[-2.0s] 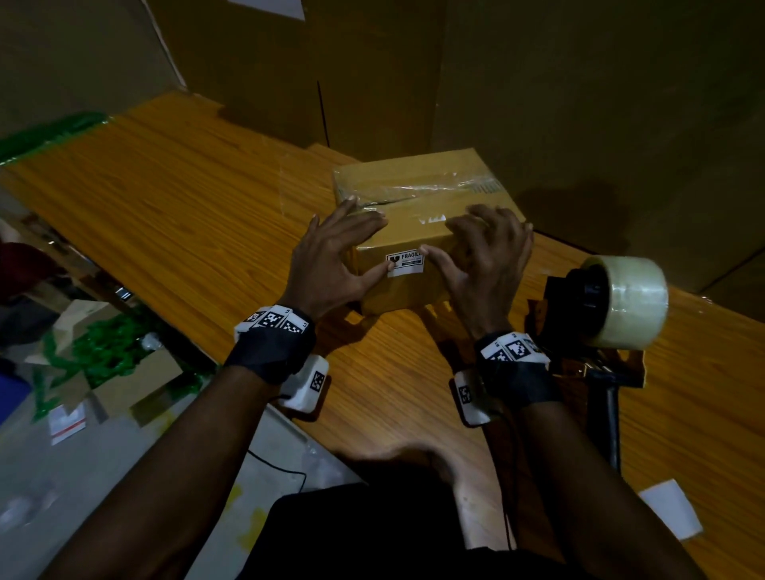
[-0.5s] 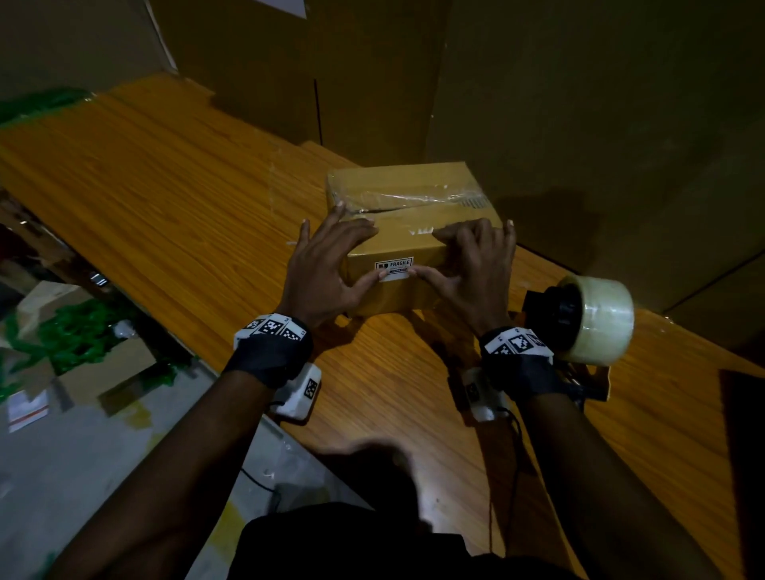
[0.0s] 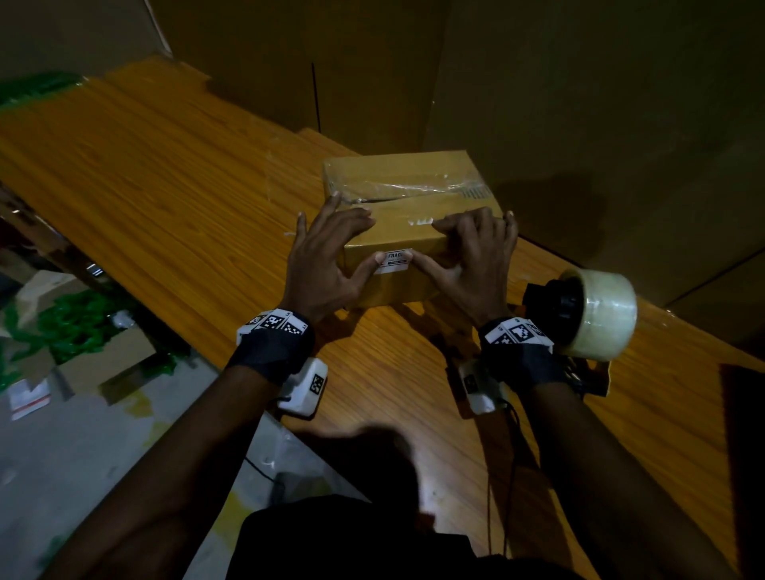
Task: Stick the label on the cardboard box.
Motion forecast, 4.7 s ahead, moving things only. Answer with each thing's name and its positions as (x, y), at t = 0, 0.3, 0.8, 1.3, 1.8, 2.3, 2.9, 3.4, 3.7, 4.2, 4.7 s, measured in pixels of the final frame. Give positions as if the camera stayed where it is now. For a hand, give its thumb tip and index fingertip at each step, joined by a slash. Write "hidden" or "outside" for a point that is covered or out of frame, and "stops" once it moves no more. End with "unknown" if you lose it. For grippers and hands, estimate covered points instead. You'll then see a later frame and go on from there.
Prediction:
taped cardboard box: (408, 222) (407, 223) (410, 222) (414, 223) (384, 224) stops
left hand: (381, 254)/(371, 222) (378, 274)/(368, 221) (377, 268)/(368, 223) (365, 269)/(364, 214) (531, 488)/(534, 481) outside outside outside outside outside outside
right hand: (408, 252)/(444, 228) (401, 251)/(445, 232) (400, 265)/(444, 230) (419, 270)/(445, 232) (591, 455)/(592, 445) outside outside outside outside outside outside

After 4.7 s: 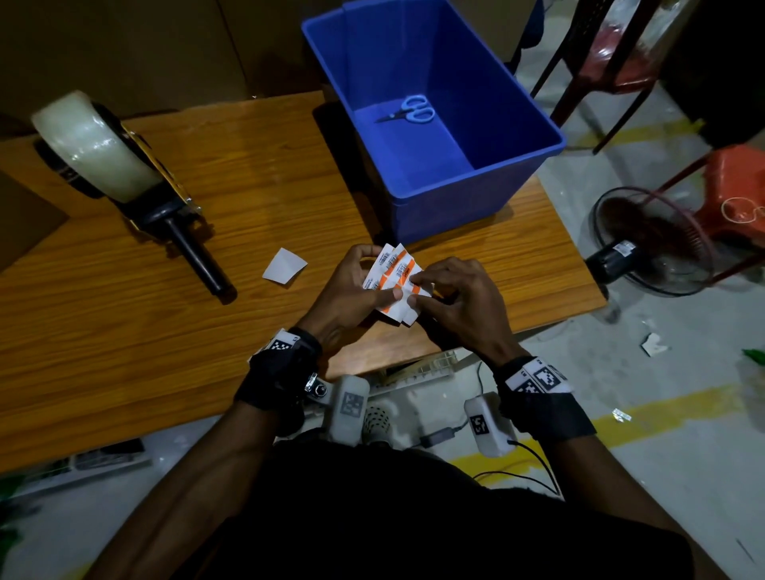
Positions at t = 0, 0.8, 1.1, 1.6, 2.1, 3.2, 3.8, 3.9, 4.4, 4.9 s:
sheet of orange and white labels: (397, 283) (399, 284) (396, 283) (401, 274) (400, 275) (399, 288) (398, 295) (398, 294) (395, 282) (389, 268)
left hand: (402, 293)/(386, 253) (403, 293)/(386, 254) (399, 281)/(381, 244) (413, 267)/(407, 264) (403, 259)/(407, 258) (387, 257)/(387, 237) (388, 254)/(381, 233) (390, 254)/(382, 232) (381, 262)/(390, 252) (375, 268)/(385, 272)
right hand: (411, 297)/(413, 277) (422, 281)/(429, 273) (428, 272)/(426, 271) (425, 266)/(429, 256) (420, 265)/(431, 256) (414, 247)/(419, 244) (396, 269)/(403, 242) (395, 268)/(401, 245) (423, 260)/(425, 253) (411, 276)/(412, 272)

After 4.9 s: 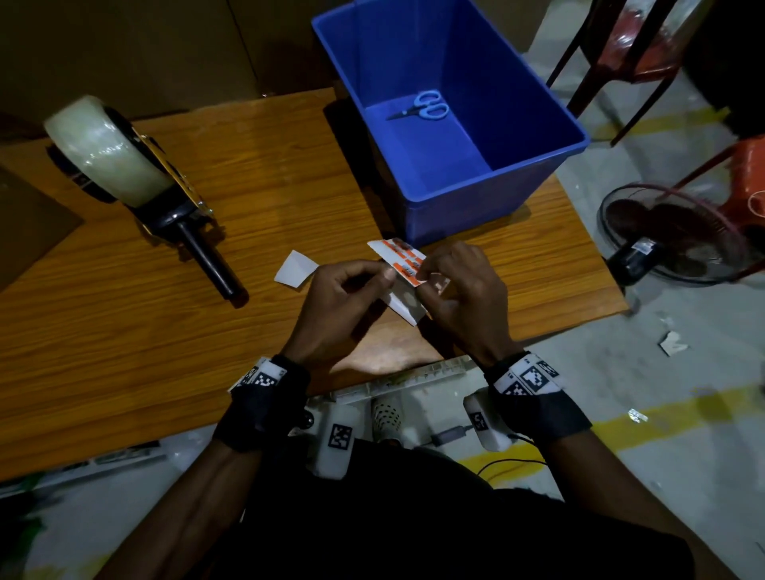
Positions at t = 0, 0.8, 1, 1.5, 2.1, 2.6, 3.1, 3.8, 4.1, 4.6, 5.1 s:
sheet of orange and white labels: (404, 275) (387, 266) (386, 265) (384, 258) (384, 260) (391, 276) (384, 279) (383, 281) (385, 282) (384, 276) (366, 268)
orange and white barcode label: hidden hidden hidden hidden hidden hidden hidden hidden (394, 256) (408, 253) (319, 255)
left hand: (388, 272)/(399, 277) (376, 275)/(382, 279) (378, 273)/(386, 278) (383, 269)/(391, 273) (385, 269)/(391, 275) (382, 274)/(381, 278) (385, 274)/(367, 251) (383, 272)/(363, 256) (376, 271)/(357, 257) (373, 269)/(351, 257) (299, 248)/(307, 273)
right hand: (426, 280)/(427, 276) (389, 294)/(392, 271) (390, 290)/(392, 270) (391, 282)/(396, 271) (396, 281)/(403, 279) (385, 283)/(397, 256) (392, 277)/(397, 264) (401, 269)/(399, 270) (402, 266)/(406, 271) (426, 257)/(427, 255) (346, 250)/(349, 239)

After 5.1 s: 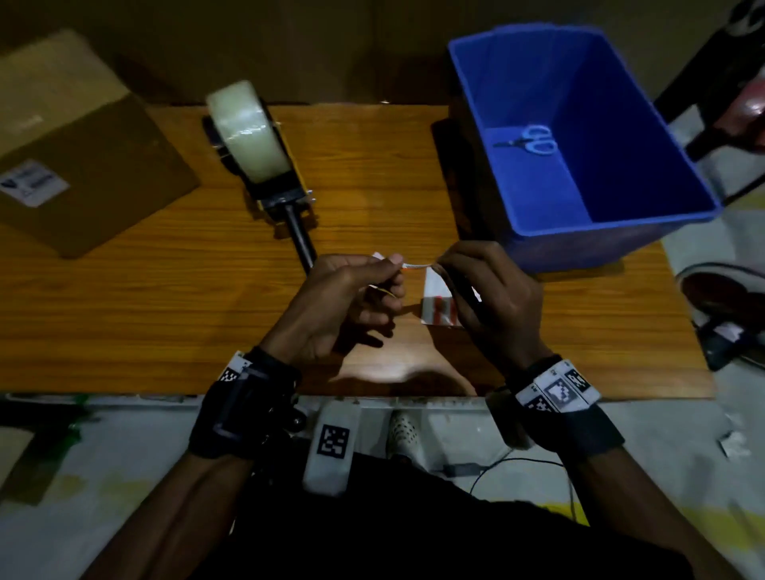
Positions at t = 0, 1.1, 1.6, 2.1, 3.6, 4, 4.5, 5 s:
taped cardboard box: (78, 143) (78, 143) (78, 143) (78, 143) (72, 139) (69, 137) (79, 137) (60, 136)
orange and white barcode label: (416, 265) outside outside outside outside outside (13, 147) (13, 147)
left hand: (402, 255)/(403, 280) outside outside outside outside outside outside outside
right hand: (443, 266)/(447, 256) outside outside outside outside/(59, 85) outside/(27, 86) outside/(3, 126) outside/(6, 117)

